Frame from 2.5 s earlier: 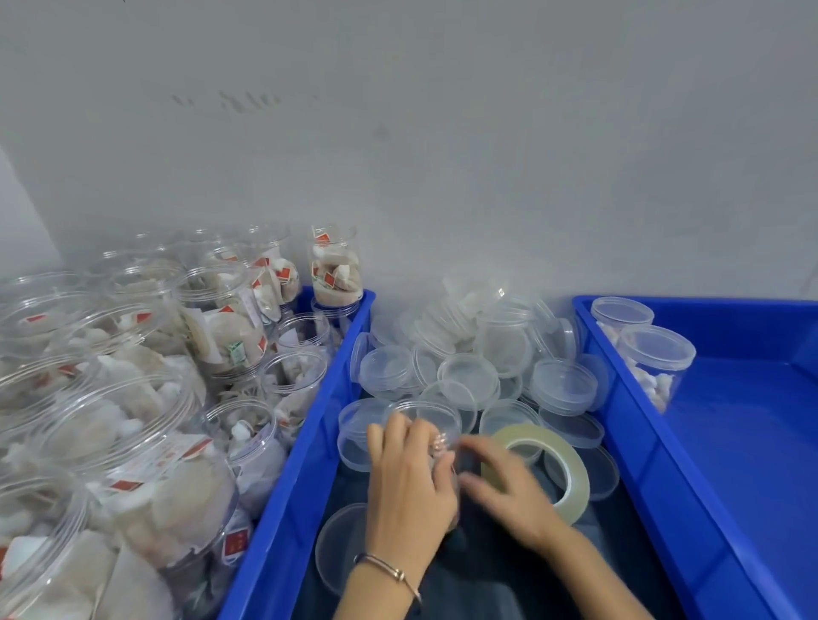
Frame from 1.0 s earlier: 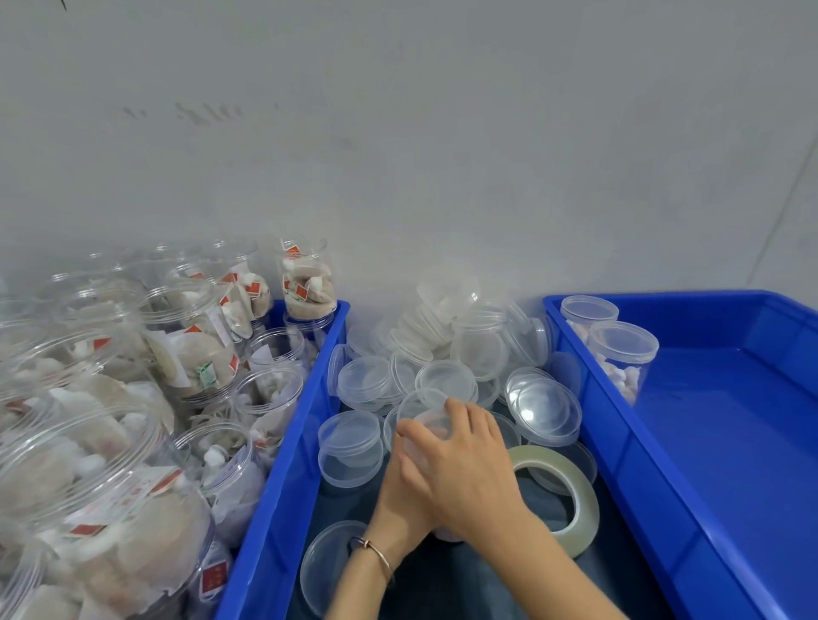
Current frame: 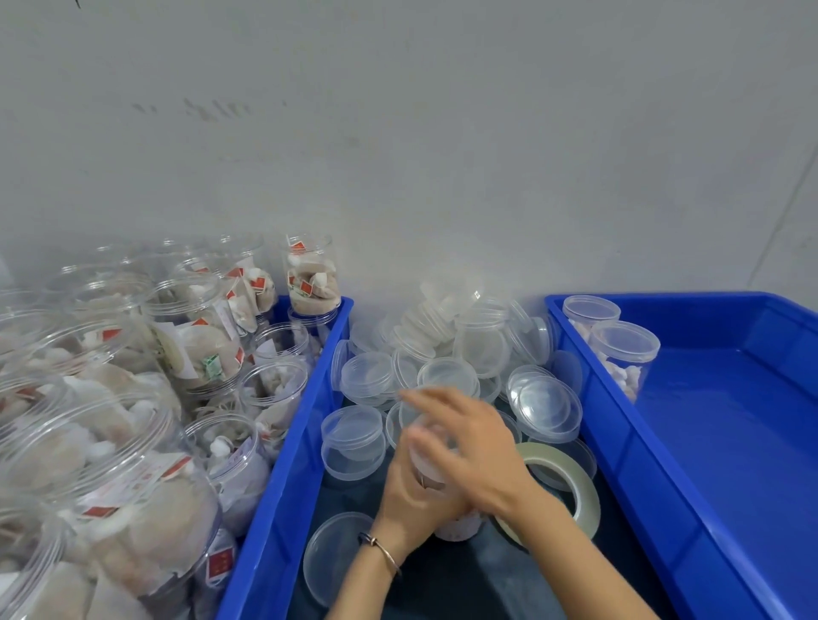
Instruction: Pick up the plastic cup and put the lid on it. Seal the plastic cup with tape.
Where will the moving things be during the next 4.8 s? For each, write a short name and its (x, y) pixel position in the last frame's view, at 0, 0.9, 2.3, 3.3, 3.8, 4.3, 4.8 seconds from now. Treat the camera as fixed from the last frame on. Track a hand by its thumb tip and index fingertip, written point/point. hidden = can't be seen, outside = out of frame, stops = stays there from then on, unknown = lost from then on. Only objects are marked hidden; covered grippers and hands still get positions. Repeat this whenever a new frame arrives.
clear plastic cup of tea bags: (445, 483) (461, 488) stops
translucent round plastic lid: (437, 438) hidden (458, 444) stops
yellowish roll of clear tape: (544, 497) (522, 380) (534, 404) (567, 435) (568, 456) (563, 452) (562, 443)
left hand: (451, 446)/(438, 415) (512, 374)/(489, 327) (485, 379)/(482, 370) (503, 419)/(496, 430) (434, 503)/(419, 488) (432, 491)/(416, 480) (432, 483)/(414, 458)
right hand: (429, 419)/(417, 390) (509, 405)/(503, 390) (515, 442)/(506, 422) (531, 425)/(534, 365) (507, 476)/(481, 426) (504, 470)/(485, 425) (502, 461)/(485, 434)

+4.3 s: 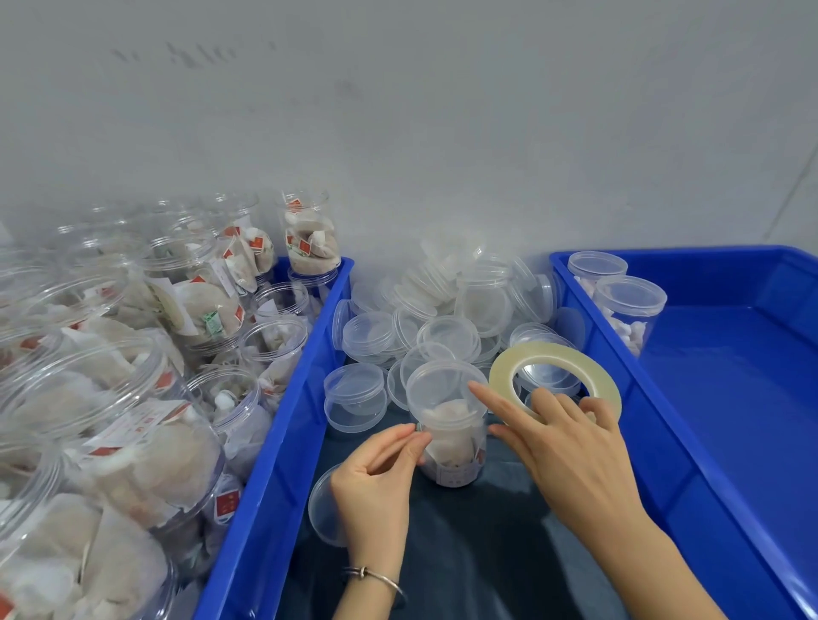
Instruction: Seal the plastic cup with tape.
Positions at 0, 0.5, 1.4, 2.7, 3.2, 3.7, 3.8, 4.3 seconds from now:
clear plastic cup of tea bags: (450, 431) (450, 431) (452, 419) (425, 430) (422, 416) (423, 417) (423, 418) (431, 419)
translucent round plastic lid: (447, 391) (447, 391) (449, 386) (423, 391) (424, 379) (420, 375) (425, 378) (431, 369)
yellowish roll of clear tape: (555, 389) (551, 387) (548, 399) (492, 344) (490, 348) (523, 349) (518, 347) (486, 348)
left hand: (429, 439)/(414, 428) (430, 431)/(412, 407) (503, 464)/(444, 396) (447, 458)/(411, 395) (477, 419)/(422, 367) (456, 407)/(417, 337) (454, 417)/(425, 340) (467, 393)/(450, 352)
right hand: (501, 417)/(483, 376) (498, 409)/(483, 385) (499, 414)/(479, 389) (469, 367)/(483, 370) (472, 373)/(480, 373) (514, 378)/(529, 380) (506, 375)/(524, 377) (469, 368)/(486, 371)

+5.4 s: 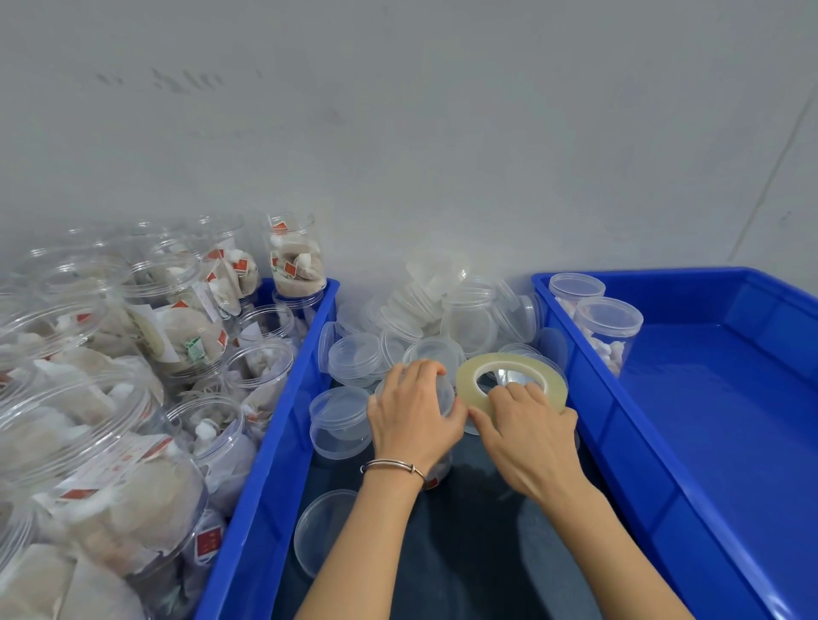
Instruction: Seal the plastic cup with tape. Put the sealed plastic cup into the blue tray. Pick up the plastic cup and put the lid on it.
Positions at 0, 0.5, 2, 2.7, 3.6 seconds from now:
clear plastic cup of tea bags: (424, 435) (420, 424) (623, 305) stops
translucent round plastic lid: (424, 392) (422, 382) (626, 282) stops
yellowish roll of clear tape: (511, 387) (517, 432) (505, 455) stops
clear plastic cup of tea bags: (178, 322) (178, 322) (178, 322) (178, 322) (352, 347)
right hand: (472, 396)/(496, 416) (483, 450)/(496, 452) (638, 329)/(634, 322) (322, 365)/(311, 322) (316, 594)/(292, 540)

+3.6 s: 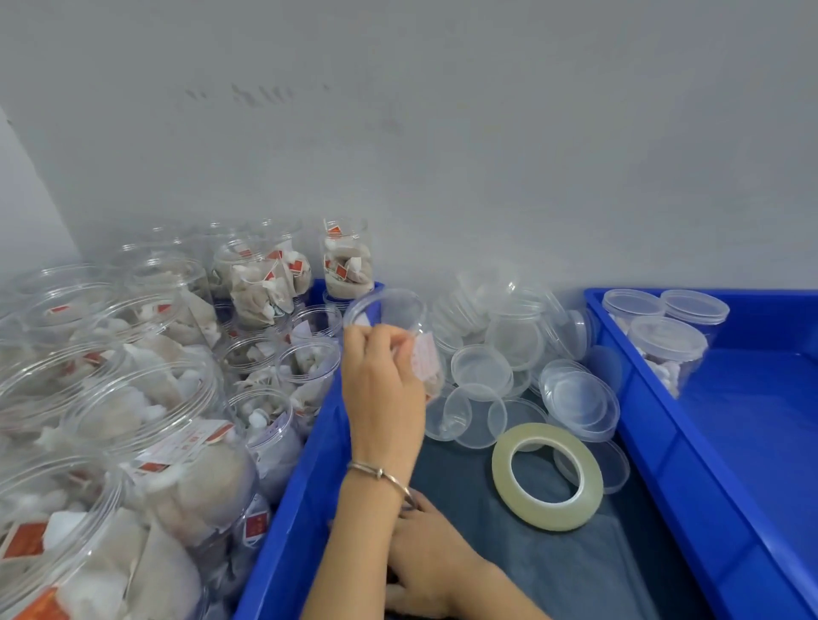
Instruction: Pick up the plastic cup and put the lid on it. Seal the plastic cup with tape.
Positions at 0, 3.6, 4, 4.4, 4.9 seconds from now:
yellowish roll of clear tape: (547, 476) (594, 488) (588, 461) (545, 409) (557, 401)
clear plastic cup of tea bags: (399, 352) (480, 489) (467, 497) stops
left hand: (403, 338)/(408, 339) (540, 491)/(465, 414) (449, 447)/(404, 395) (544, 385)/(520, 329) (549, 433)/(542, 380)
right hand: (351, 590)/(330, 534) (563, 450)/(567, 424) (575, 456)/(585, 478) (552, 459)/(540, 439) (547, 447)/(546, 431)

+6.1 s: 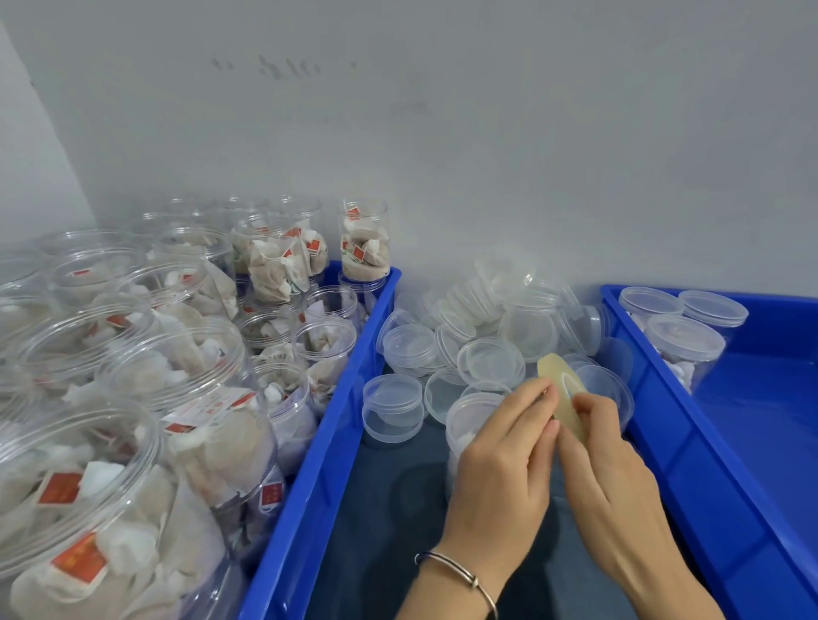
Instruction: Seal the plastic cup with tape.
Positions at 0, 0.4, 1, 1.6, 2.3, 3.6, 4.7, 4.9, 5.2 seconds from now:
yellowish roll of clear tape: (566, 403) (555, 407) (582, 395) (609, 414) (626, 471) (586, 448) (549, 380) (524, 375) (502, 371)
clear plastic cup of tea bags: (473, 458) (473, 458) (473, 458) (473, 458) (473, 458) (498, 455) (471, 466) stops
translucent round plastic lid: (479, 423) (479, 423) (479, 423) (479, 423) (479, 423) (496, 422) (468, 431) stops
left hand: (549, 417)/(553, 384) (542, 395)/(539, 403) (564, 413)/(559, 405) (609, 301)/(609, 315) (423, 469)/(426, 453) (544, 512)/(453, 404) (481, 499)/(449, 412) (480, 503)/(455, 414) (482, 501)/(460, 408)
right hand: (559, 435)/(544, 418) (551, 453)/(540, 427) (564, 439)/(560, 399) (652, 407)/(636, 326) (559, 488)/(535, 439) (543, 469)/(509, 425) (534, 397)/(546, 401) (512, 392)/(522, 394) (490, 396)/(499, 389)

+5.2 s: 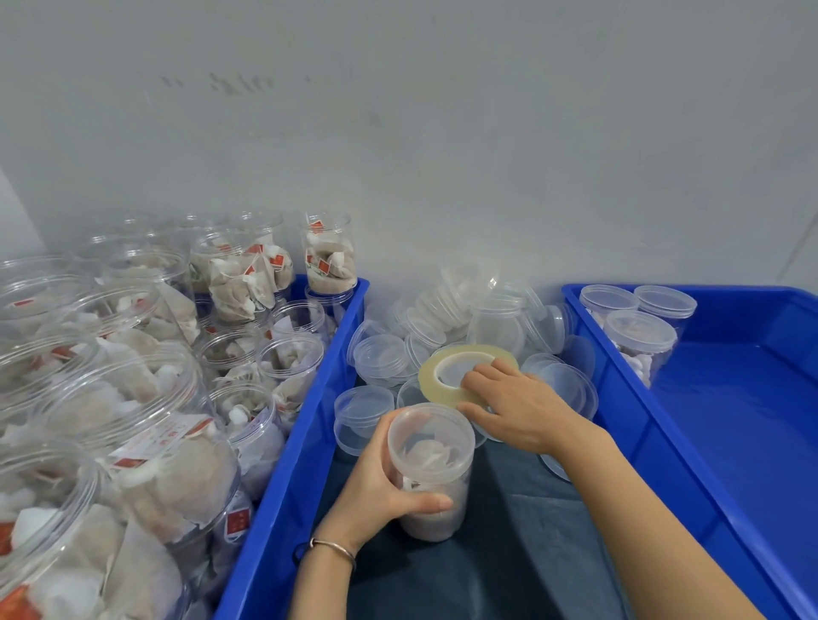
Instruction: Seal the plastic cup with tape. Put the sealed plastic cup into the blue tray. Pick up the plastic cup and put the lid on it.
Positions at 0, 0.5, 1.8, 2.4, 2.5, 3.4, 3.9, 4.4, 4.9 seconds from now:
yellowish roll of clear tape: (469, 376) (475, 389) (518, 439) (544, 466) stops
clear plastic cup of tea bags: (432, 476) (434, 458) (447, 439) (526, 373) (613, 331) (700, 357) (688, 363) hidden hidden
translucent round plastic lid: (431, 441) (430, 424) (438, 395) (526, 338) (609, 294) (709, 327) (692, 329) hidden hidden
left hand: (453, 509)/(429, 417) (473, 459)/(437, 401) (466, 393)/(457, 382) (568, 342)/(551, 316) (637, 309)/(624, 274) (670, 407)/(652, 363) (338, 344)/(312, 300) (299, 331)/(312, 297) (169, 383)/(181, 315)
right hand: (458, 402)/(467, 394) (465, 408)/(476, 410) (492, 452)/(500, 462) (494, 374)/(525, 312) (561, 319)/(594, 275) (701, 372)/(716, 363) (424, 329)/(419, 285) (298, 382)/(296, 347) (273, 419)/(260, 358)

